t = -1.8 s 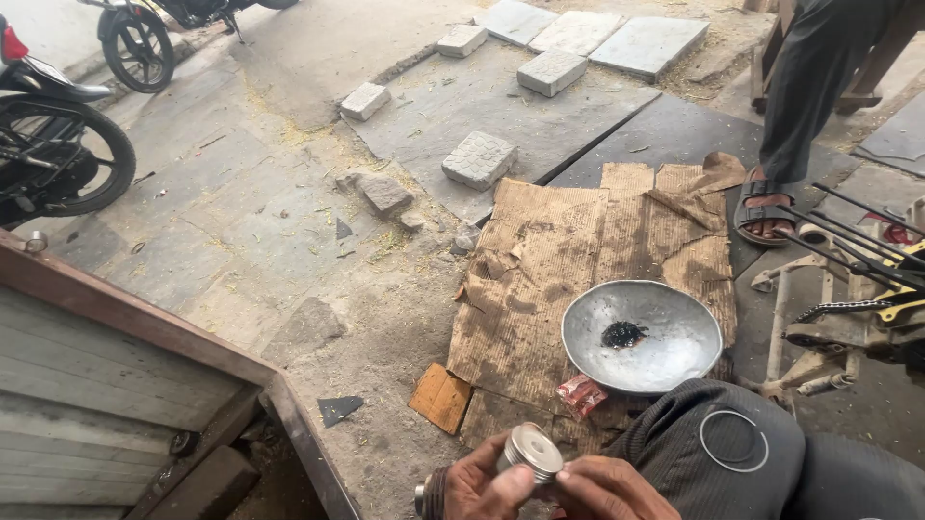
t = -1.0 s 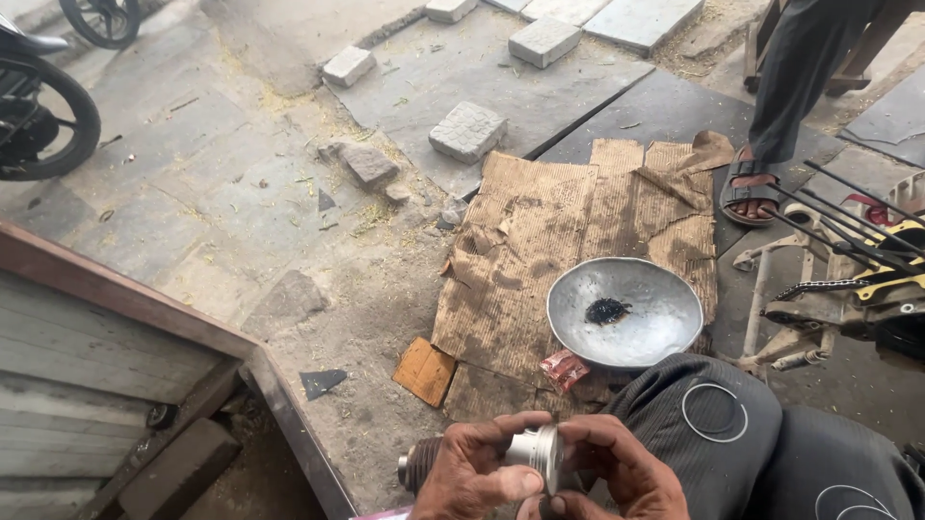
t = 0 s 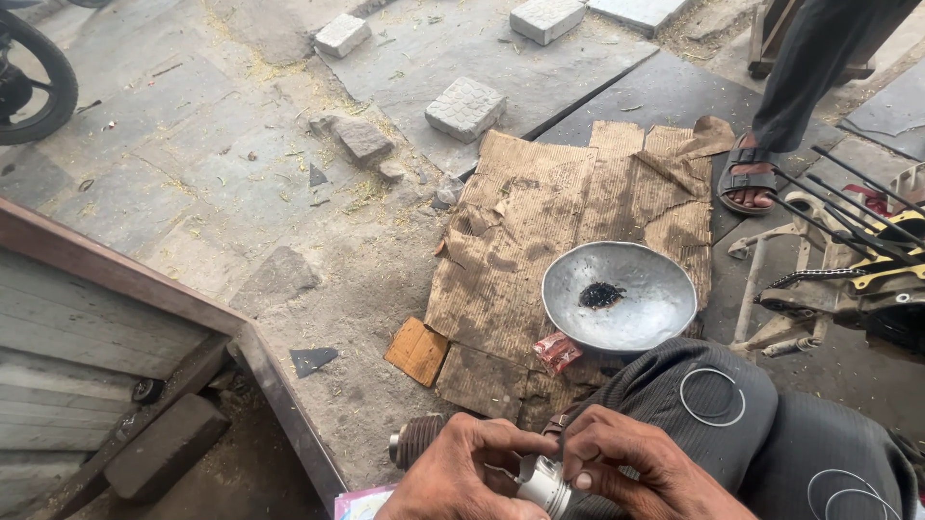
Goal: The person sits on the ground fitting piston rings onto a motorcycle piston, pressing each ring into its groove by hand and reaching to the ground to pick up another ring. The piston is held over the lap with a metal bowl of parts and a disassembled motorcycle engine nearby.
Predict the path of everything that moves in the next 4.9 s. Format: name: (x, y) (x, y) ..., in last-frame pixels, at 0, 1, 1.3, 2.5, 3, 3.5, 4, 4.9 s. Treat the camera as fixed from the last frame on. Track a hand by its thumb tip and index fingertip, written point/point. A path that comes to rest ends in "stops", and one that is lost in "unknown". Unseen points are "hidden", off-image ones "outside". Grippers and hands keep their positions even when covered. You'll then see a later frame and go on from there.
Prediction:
silver motorcycle piston: (543, 488) (542, 463) (545, 464) (496, 464) (501, 457) (505, 452) (504, 449) (629, 490)
thin metal piston ring: (860, 510) (860, 510) (860, 510) (860, 510) (860, 510) outside outside (649, 482)
left hand: (535, 513)/(551, 452) (530, 487)/(550, 432) (531, 482)/(542, 434) (483, 471)/(500, 432) unknown
right hand: (575, 479)/(574, 479) (553, 509)/(547, 431) (554, 506)/(547, 435) outside outside outside outside (664, 517)/(653, 473)

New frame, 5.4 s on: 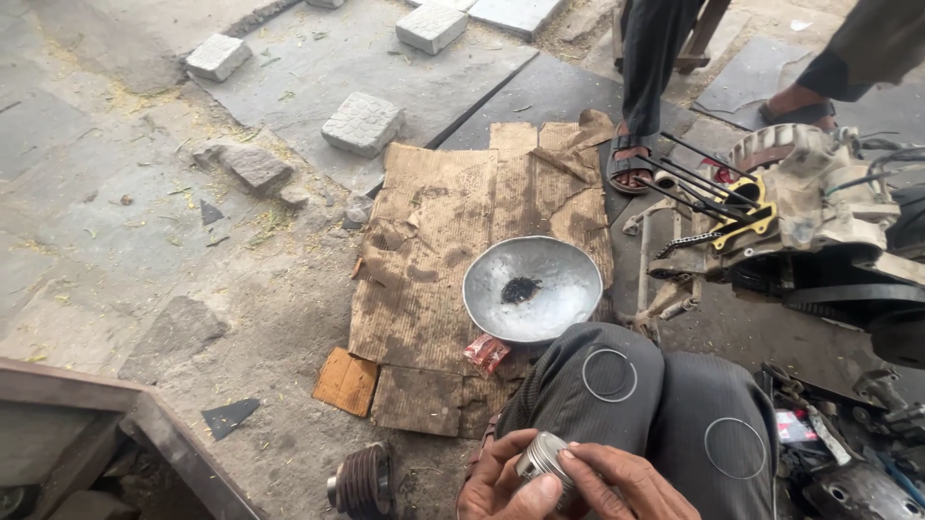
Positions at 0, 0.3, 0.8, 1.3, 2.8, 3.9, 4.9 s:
silver motorcycle piston: (546, 464) (547, 472) (523, 460) (505, 460) (509, 457) (511, 455) (497, 465)
thin metal piston ring: (552, 456) (551, 457) (526, 445) (506, 445) (513, 443) (513, 442) (498, 453)
left hand: (543, 477)/(536, 434) (516, 459)/(539, 446) (494, 449)/(507, 439) (475, 444)/(495, 442) (506, 462)/(499, 432) (496, 451)/(501, 417) (488, 471)/(491, 434)
right hand: (581, 494)/(562, 459) (604, 488)/(588, 462) (549, 491)/(541, 468) (541, 489)/(528, 469) (551, 491)/(538, 467) (538, 489)/(556, 457) (528, 494)/(528, 466)

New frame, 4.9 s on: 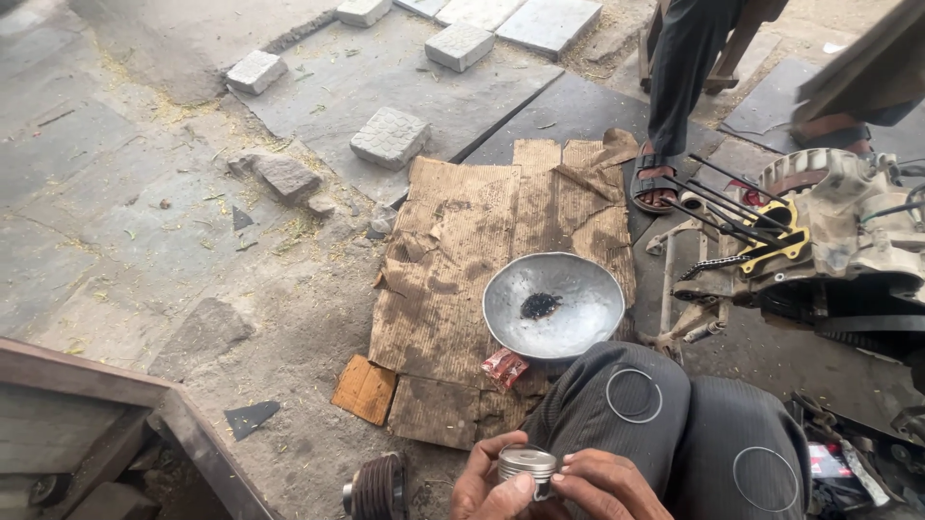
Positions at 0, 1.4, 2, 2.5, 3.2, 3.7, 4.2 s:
left hand: (517, 478)/(520, 441) (520, 474)/(521, 436) (524, 469)/(522, 434) (520, 470)/(514, 434) (485, 449)/(523, 438) (498, 445)/(547, 454) (501, 455)/(544, 454)
right hand: (558, 503)/(558, 475) (558, 497)/(557, 478) (547, 497)/(556, 472) (553, 494)/(550, 469) (564, 462)/(568, 444) (569, 473)/(570, 457) (570, 506)/(578, 478)

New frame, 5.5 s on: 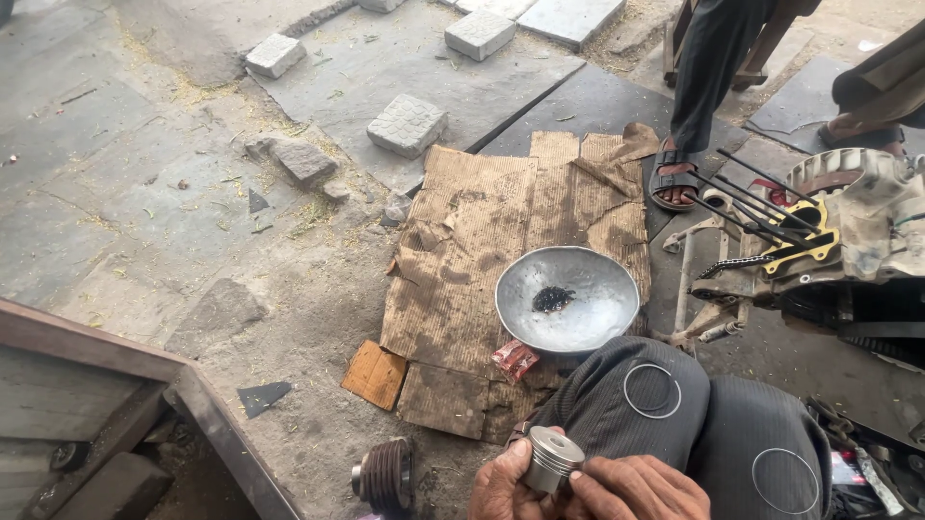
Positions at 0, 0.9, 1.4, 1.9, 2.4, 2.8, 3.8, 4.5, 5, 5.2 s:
silver motorcycle piston: (551, 461) (545, 451) (548, 453) (546, 455) (548, 457) (549, 458) (550, 473) (568, 462) (569, 454) (570, 453)
thin metal piston ring: (556, 448) (550, 439) (552, 441) (550, 443) (553, 446) (554, 447) (552, 466) (571, 452) (572, 444) (573, 443)
left hand: (512, 445)/(550, 439) (525, 440)/(545, 424) (533, 442)/(549, 427) (533, 445)/(547, 429) (535, 444)/(550, 433) (536, 446)/(550, 434) (505, 452)/(559, 439) (529, 449)/(563, 437) (536, 446)/(564, 429) (542, 446)/(563, 428)
right hand: (576, 485)/(579, 469) (577, 465)/(578, 442) (576, 468)/(582, 444) (579, 471)/(582, 454) (580, 474)/(582, 456) (580, 474)/(581, 457) (600, 500)/(608, 482) (593, 488)/(603, 474) (594, 484)/(599, 466) (592, 484)/(596, 464)

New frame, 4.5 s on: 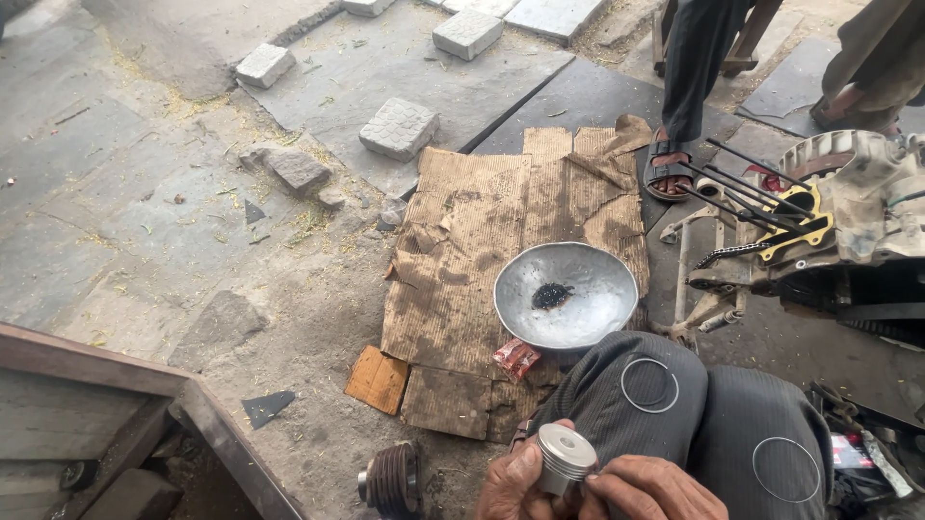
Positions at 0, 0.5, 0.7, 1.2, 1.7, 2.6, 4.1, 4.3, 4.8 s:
left hand: (525, 448)/(559, 434) (532, 445)/(560, 427) (538, 444)/(559, 425) (545, 448)/(556, 422) (542, 449)/(556, 426) (559, 457)/(563, 433) (570, 464)/(571, 436) (570, 466)/(570, 437) (581, 474)/(568, 433)
right hand: (589, 485)/(598, 471) (589, 481)/(593, 463) (587, 482)/(591, 461) (585, 478)/(583, 464) (581, 487)/(581, 472) (593, 475)/(594, 452) (597, 481)/(603, 467) (598, 479)/(606, 469) (606, 483)/(614, 471)

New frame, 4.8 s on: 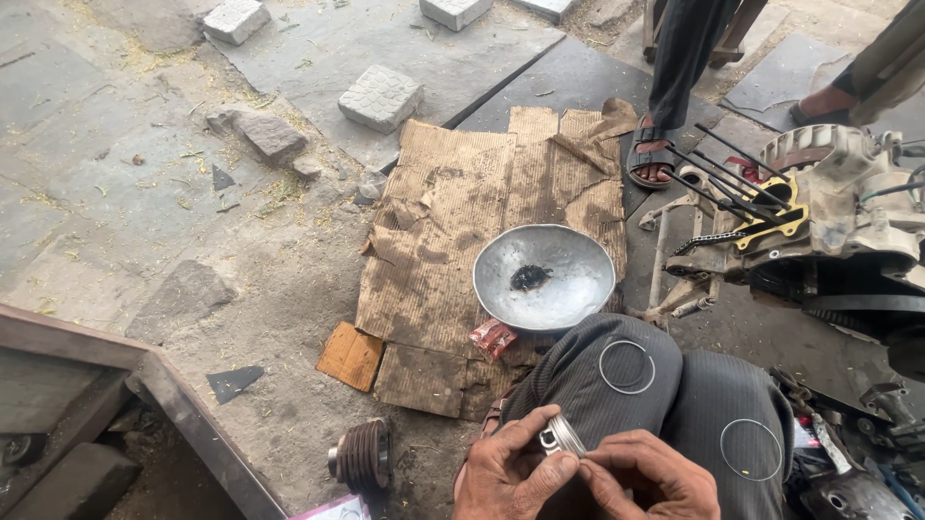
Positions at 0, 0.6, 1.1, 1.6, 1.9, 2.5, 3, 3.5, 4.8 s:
silver motorcycle piston: (559, 442) (555, 444) (556, 450) (545, 445) (547, 443) (549, 452) (576, 466) (562, 469) (538, 465)
thin metal piston ring: (567, 436) (563, 437) (561, 443) (553, 441) (555, 437) (559, 448) (588, 464) (573, 469) hidden
thin metal piston ring: (750, 449) (750, 449) (750, 449) (750, 449) (750, 449) (750, 449) (750, 449) (750, 449) (791, 510)
left hand: (567, 456)/(554, 415) (553, 455)/(548, 413) (536, 437)/(548, 421) (510, 421)/(543, 425) (527, 430)/(538, 415) (558, 475)/(536, 422) (583, 484)/(558, 423) (539, 466)/(549, 452) (525, 467)/(548, 428)
right hand: (589, 464)/(598, 453) (583, 473)/(585, 454) (578, 465)/(588, 444) (554, 484)/(568, 438) (567, 478)/(571, 437) (588, 463)/(579, 434) (603, 505)/(582, 433) (588, 493)/(578, 418) (781, 452)/(784, 451)

